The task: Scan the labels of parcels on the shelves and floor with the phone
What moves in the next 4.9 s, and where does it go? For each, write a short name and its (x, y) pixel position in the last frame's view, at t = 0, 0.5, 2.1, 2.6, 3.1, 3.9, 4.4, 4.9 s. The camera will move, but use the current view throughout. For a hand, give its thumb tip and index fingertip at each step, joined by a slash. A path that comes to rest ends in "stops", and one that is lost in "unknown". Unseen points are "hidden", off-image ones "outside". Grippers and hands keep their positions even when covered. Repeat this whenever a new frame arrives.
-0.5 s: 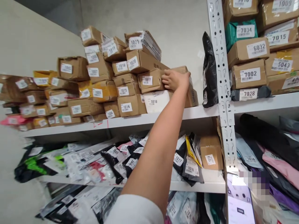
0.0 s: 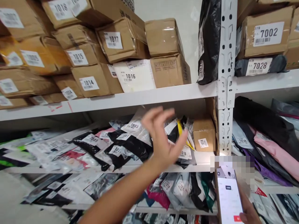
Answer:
smartphone: (229, 195) (230, 203) (195, 221) (195, 220) (195, 219) (195, 217) (198, 208) (202, 222)
left hand: (186, 129)/(176, 113) (161, 192)/(158, 188) unknown
right hand: (242, 209)/(224, 178) (246, 215)/(227, 185) (197, 196)/(190, 206) outside/(195, 207) outside/(193, 204) outside/(194, 202) (207, 196)/(194, 202) (214, 205)/(202, 210)

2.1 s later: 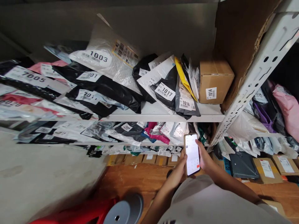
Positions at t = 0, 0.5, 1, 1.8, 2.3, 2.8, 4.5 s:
smartphone: (192, 154) (192, 154) (192, 154) (192, 153) (195, 147) (196, 154) (213, 157)
right hand: (194, 140)/(187, 145) (197, 157)/(192, 147) (197, 162)/(191, 145) (193, 164)/(191, 143) (205, 140)/(190, 143) (207, 144)/(195, 147) (224, 159)/(213, 152)

